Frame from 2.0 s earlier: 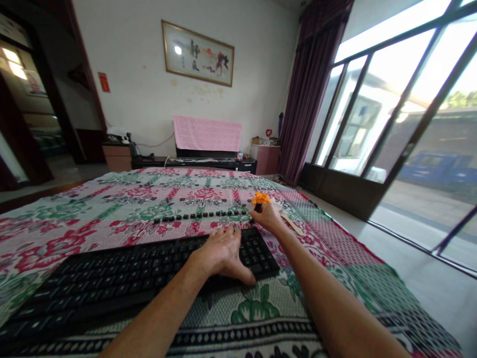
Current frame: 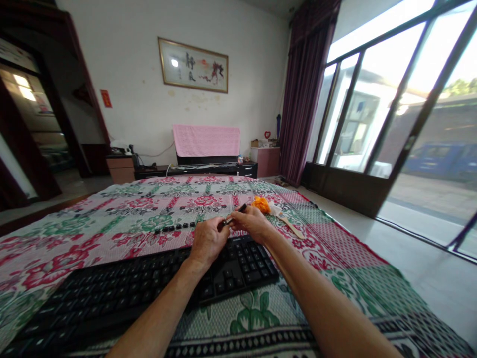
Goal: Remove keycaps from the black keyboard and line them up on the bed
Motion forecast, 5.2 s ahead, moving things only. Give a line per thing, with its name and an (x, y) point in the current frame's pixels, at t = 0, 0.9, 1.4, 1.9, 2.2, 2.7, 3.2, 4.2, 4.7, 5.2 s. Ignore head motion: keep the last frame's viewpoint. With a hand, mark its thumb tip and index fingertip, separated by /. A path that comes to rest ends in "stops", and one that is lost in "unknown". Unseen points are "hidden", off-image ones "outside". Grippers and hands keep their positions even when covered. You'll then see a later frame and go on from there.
black wire keycap puller: (241, 211) (241, 208) (264, 204) (271, 207) (271, 207) (270, 207) (270, 208) (254, 212) stops
black keycap: (221, 226) (226, 229) (239, 225) (251, 220) (248, 221) (251, 220) (251, 221) hidden hidden hidden
left hand: (228, 224)/(230, 223) (229, 230)/(230, 233) (239, 229)/(241, 224) (251, 223)/(252, 224) (248, 221)/(249, 225) (250, 224)/(251, 221) (251, 226)/(252, 221) (239, 295)/(233, 234) (235, 289)/(236, 234) (233, 282)/(232, 231)
right hand: (230, 214)/(232, 215) (232, 214)/(234, 216) (258, 208)/(258, 211) (263, 209)/(265, 212) (264, 209)/(265, 211) (264, 209)/(265, 211) (264, 210)/(264, 211) (248, 218)/(246, 218) stops

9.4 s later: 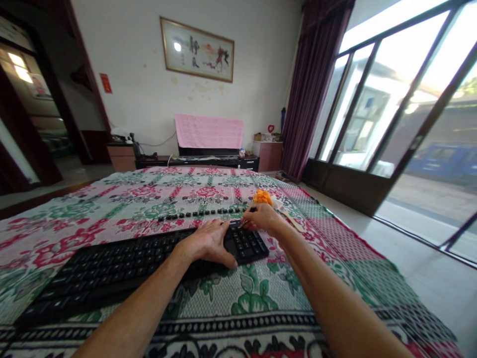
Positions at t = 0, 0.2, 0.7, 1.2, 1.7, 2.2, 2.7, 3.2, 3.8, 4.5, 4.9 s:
black wire keycap puller: (251, 211) (253, 210) (250, 209) (241, 213) (251, 210) (242, 212) (245, 206) (242, 206) stops
black keycap: hidden hidden hidden hidden hidden hidden (232, 223) (230, 222) (222, 221) stops
left hand: (234, 267)/(232, 223) (235, 268)/(231, 222) (235, 266)/(232, 225) (234, 265)/(232, 228) (235, 268)/(231, 223) (234, 265)/(232, 230) (238, 256)/(234, 225) (231, 226)/(232, 225) stops
right hand: (244, 217)/(242, 221) (246, 216)/(245, 219) (242, 217)/(242, 218) (240, 216)/(237, 219) (243, 217)/(244, 218) (239, 215)/(238, 218) (238, 210)/(236, 213) (235, 211)/(232, 213) stops

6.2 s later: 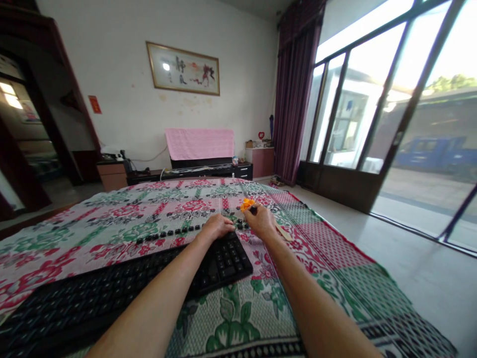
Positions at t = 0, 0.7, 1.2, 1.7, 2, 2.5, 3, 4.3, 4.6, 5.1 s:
black wire keycap puller: (253, 211) (251, 212) (250, 212) (248, 213) (236, 217) (225, 224) (221, 226) (221, 229) (219, 231) (224, 227)
left hand: (233, 228)/(234, 226) (229, 229)/(230, 226) (232, 228)/(232, 224) (226, 225)/(227, 226) (213, 239)/(214, 240) (206, 255)/(207, 252) (207, 261)/(207, 252) (210, 277)/(210, 246) (210, 281)/(212, 250) (209, 284)/(211, 251)
right hand: (246, 210)/(247, 213) (244, 212)/(244, 213) (244, 212)/(244, 215) (240, 214)/(240, 217) (227, 223)/(226, 225) (219, 231)/(218, 232) (215, 231)/(215, 232) (215, 232)/(216, 235) (213, 236)/(215, 236) (219, 234)/(219, 234)

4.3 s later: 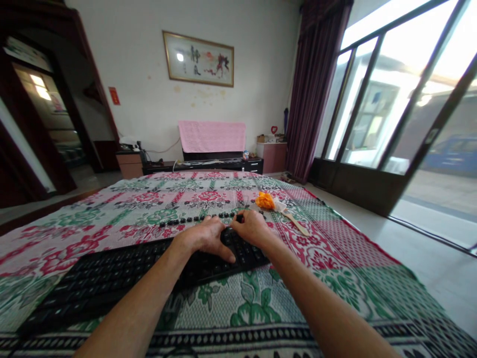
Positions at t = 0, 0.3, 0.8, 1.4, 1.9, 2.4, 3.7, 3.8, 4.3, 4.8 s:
black wire keycap puller: (239, 219) (238, 221) (242, 217) (249, 216) (248, 209) (243, 211) (265, 199) (265, 200) stops
black keycap: hidden hidden hidden (240, 232) (233, 226) (230, 227) (244, 217) stops
left hand: (231, 262)/(228, 235) (231, 265)/(230, 238) (230, 268)/(229, 238) (229, 267)/(228, 241) (236, 233)/(235, 227) (233, 233)/(232, 235) (245, 223)/(243, 220) (245, 223)/(242, 220) (242, 221)/(241, 225) (240, 219)/(240, 226)
right hand: (234, 222)/(234, 224) (232, 225)/(233, 225) (238, 223)/(237, 224) (241, 223)/(240, 224) (239, 218)/(238, 218) (236, 218)/(235, 219) (258, 202)/(257, 204) (258, 202)/(257, 205) stops

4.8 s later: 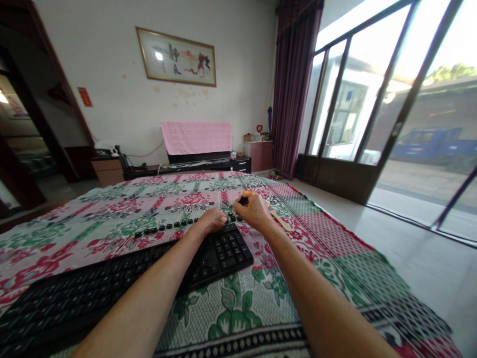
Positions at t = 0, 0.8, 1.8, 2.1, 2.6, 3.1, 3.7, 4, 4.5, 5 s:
black wire keycap puller: (243, 201) (243, 201) (242, 203) (242, 203) (229, 212) (221, 219) (210, 225) (214, 215) (212, 220) (209, 222)
left hand: (223, 220)/(223, 228) (221, 219)/(226, 219) (225, 222)/(224, 222) (221, 218)/(222, 219) (198, 239)/(203, 239) (190, 245)/(194, 246) (190, 247)/(192, 248) (190, 247)/(194, 247) (192, 254)/(196, 246) (194, 271)/(197, 248)
right hand: (236, 204)/(236, 207) (236, 205)/(236, 207) (235, 206)/(235, 208) (235, 206)/(235, 208) (222, 220)/(221, 216) (212, 228)/(212, 225) (210, 234)/(204, 232) (207, 224)/(208, 224) (208, 226)/(209, 227) (206, 229)/(207, 229)

